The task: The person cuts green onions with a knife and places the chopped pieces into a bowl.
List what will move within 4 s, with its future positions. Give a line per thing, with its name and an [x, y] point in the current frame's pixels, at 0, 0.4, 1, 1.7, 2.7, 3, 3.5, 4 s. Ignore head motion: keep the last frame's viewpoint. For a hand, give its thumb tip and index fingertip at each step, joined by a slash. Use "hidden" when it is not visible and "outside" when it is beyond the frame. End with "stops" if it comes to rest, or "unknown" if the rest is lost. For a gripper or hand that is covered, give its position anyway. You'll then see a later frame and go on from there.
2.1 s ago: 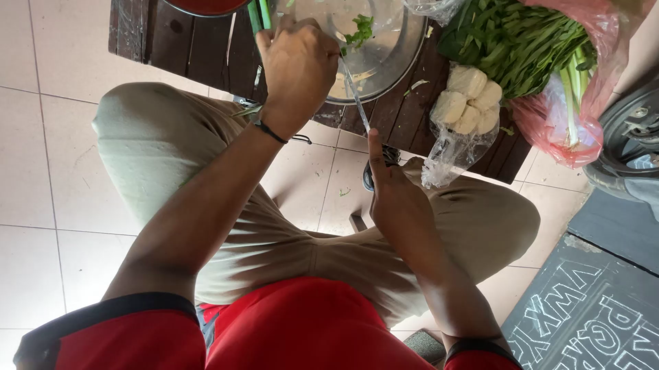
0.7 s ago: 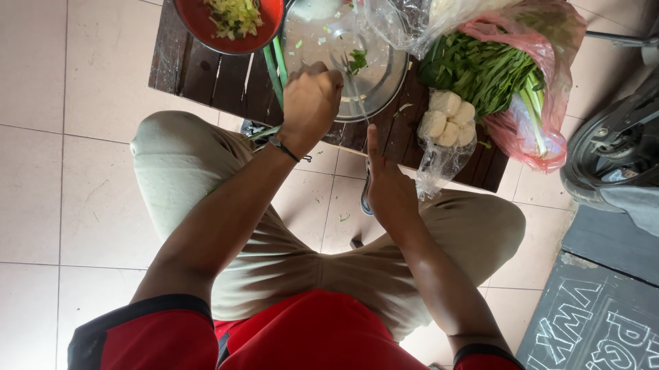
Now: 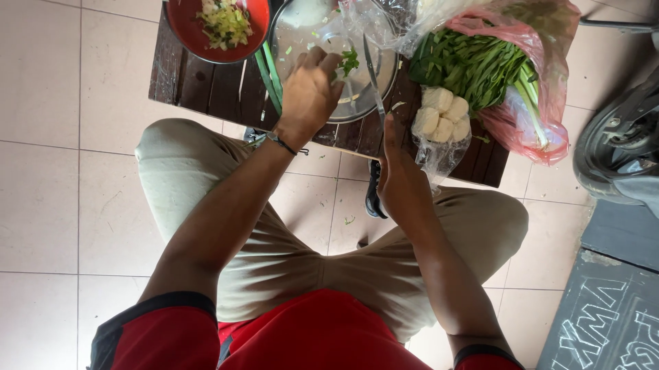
red-handled kitchen knife: [379, 100] [390, 101] [393, 101] [385, 105] [378, 112] [391, 111] [380, 120] [382, 120]
left hand: [339, 83]/[340, 60] [342, 72]/[347, 70] [347, 71]/[357, 74] [339, 49]/[343, 49] [343, 50]/[346, 49] [345, 52]/[348, 53] [333, 48]/[333, 45] [332, 47]/[337, 41]
right hand: [381, 162]/[393, 118] [387, 165]/[404, 120] [392, 166]/[410, 121] [390, 170]/[402, 126] [389, 172]/[395, 130] [394, 170]/[405, 128] [390, 173]/[395, 137] [390, 172]/[398, 136]

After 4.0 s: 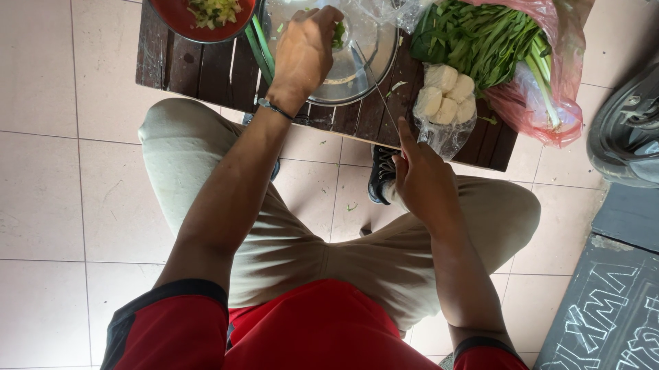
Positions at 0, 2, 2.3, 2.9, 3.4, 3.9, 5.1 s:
red-handled kitchen knife: [385, 103] [383, 104] [383, 103] [376, 97] [372, 105] [361, 108] [356, 104]
long green onion stalk: [245, 107] [245, 107] [245, 107] [272, 96] [294, 90] [285, 76] hidden
right hand: [395, 158]/[402, 119] [393, 155]/[398, 114] [391, 154]/[398, 114] [388, 159]/[395, 118] [384, 162]/[388, 119] [375, 167]/[376, 125] [371, 168]/[368, 125]

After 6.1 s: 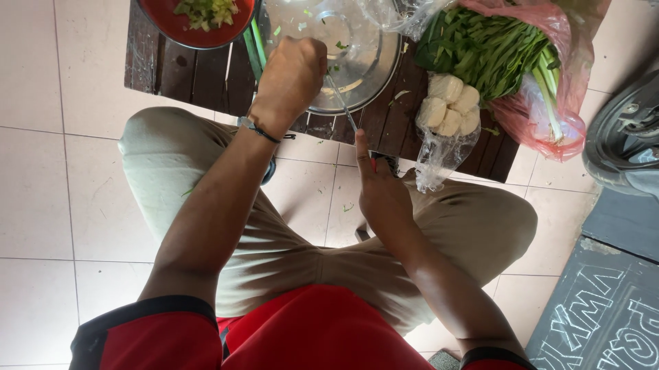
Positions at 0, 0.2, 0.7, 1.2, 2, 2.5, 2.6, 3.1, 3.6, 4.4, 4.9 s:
red-handled kitchen knife: [348, 113] [349, 109] [370, 99] [369, 101] [374, 97] [375, 95] [375, 94] [372, 96] [376, 97] [378, 92] [384, 96]
clump of chopped green onion: [334, 69] [334, 69] [334, 69] [334, 69] [335, 46] [337, 50] [339, 44] [340, 45] [343, 43] outside hidden
left hand: [315, 59]/[319, 68] [302, 64]/[307, 73] [318, 73]/[316, 57] [326, 48]/[328, 40] [340, 56]/[339, 35] [342, 54]/[341, 44] [343, 48]/[342, 37] [342, 49]/[345, 30] [340, 43]/[345, 23] outside outside
right hand: [371, 176]/[362, 134] [372, 177]/[365, 134] [376, 166]/[385, 123] [377, 166]/[386, 123] [381, 163]/[390, 119] [382, 163]/[389, 118] [382, 164]/[391, 118] [381, 166]/[390, 120] [380, 167]/[391, 120] [378, 162]/[397, 115] [382, 164]/[402, 116]

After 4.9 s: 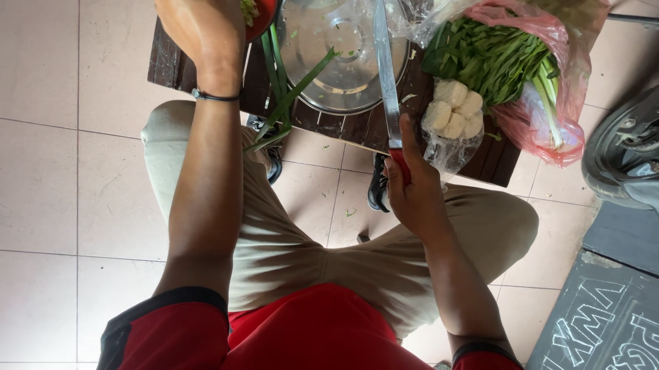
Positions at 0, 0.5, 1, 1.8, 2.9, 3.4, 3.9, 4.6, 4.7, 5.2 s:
red-handled kitchen knife: [390, 98] [395, 97] [406, 98] [405, 97] [365, 112] [363, 112] [363, 112] [359, 107] [357, 107] [374, 98]
long green onion stalk: [291, 96] [291, 96] [291, 96] [289, 96] [266, 105] [270, 102] [267, 93] [270, 97] [262, 108] [222, 140]
clump of chopped green onion: hidden hidden hidden hidden hidden [344, 53] [344, 53] [344, 53] [344, 53] [335, 68]
right hand: [387, 163]/[408, 117] [391, 161]/[413, 116] [397, 162]/[421, 117] [395, 161]/[421, 116] [380, 171]/[381, 128] [378, 169]/[379, 130] [379, 171]/[378, 131] [373, 169]/[369, 126] [372, 167]/[368, 123] [377, 157]/[386, 118]

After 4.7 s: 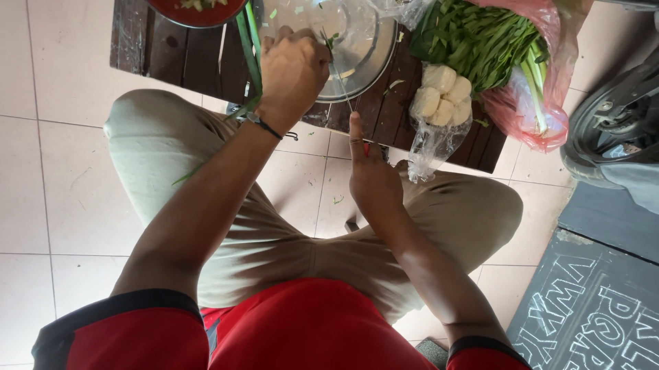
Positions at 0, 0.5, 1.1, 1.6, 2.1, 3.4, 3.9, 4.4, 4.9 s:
red-handled kitchen knife: [346, 98] [364, 89] [378, 88] [386, 81] [387, 80] [358, 102] [355, 104] [354, 108] [348, 109]
long green onion stalk: [249, 107] [207, 145] [207, 145] [207, 145] [207, 145] [256, 103] [252, 106] [249, 102] [249, 101]
clump of chopped green onion: [329, 40] [322, 58] hidden hidden hidden hidden hidden hidden hidden
left hand: [322, 57]/[325, 61] [328, 69]/[324, 52] [324, 49]/[327, 42] outside unknown
right hand: [363, 160]/[358, 115] [368, 150]/[376, 110] [378, 147]/[389, 107] [387, 148]/[399, 106] [387, 148]/[400, 106] [372, 166]/[375, 121] [368, 163]/[371, 121] [368, 167]/[370, 125] [362, 170]/[364, 126]

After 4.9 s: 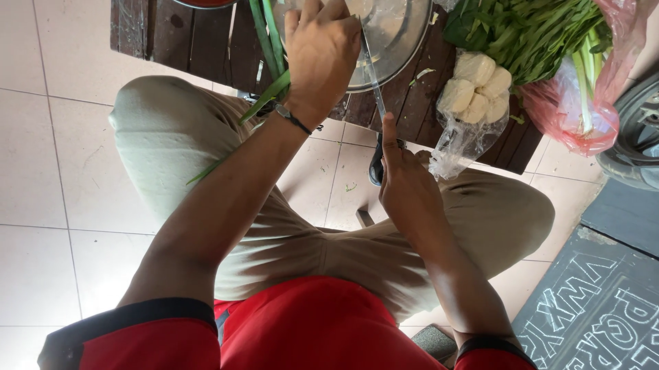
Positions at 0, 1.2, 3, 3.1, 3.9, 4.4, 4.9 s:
red-handled kitchen knife: [378, 95] [384, 84] [405, 80] [406, 80] [397, 89] [392, 92] [384, 97]
long green onion stalk: [274, 90] [309, 90] [298, 80] [298, 80] [272, 104] stops
left hand: [359, 31]/[357, 33] [360, 47]/[357, 47] unknown
right hand: [388, 164]/[394, 116] [393, 158]/[399, 108] [404, 153]/[423, 106] [405, 154]/[423, 105] [401, 160]/[415, 110] [397, 160]/[410, 111] [393, 163]/[401, 116]

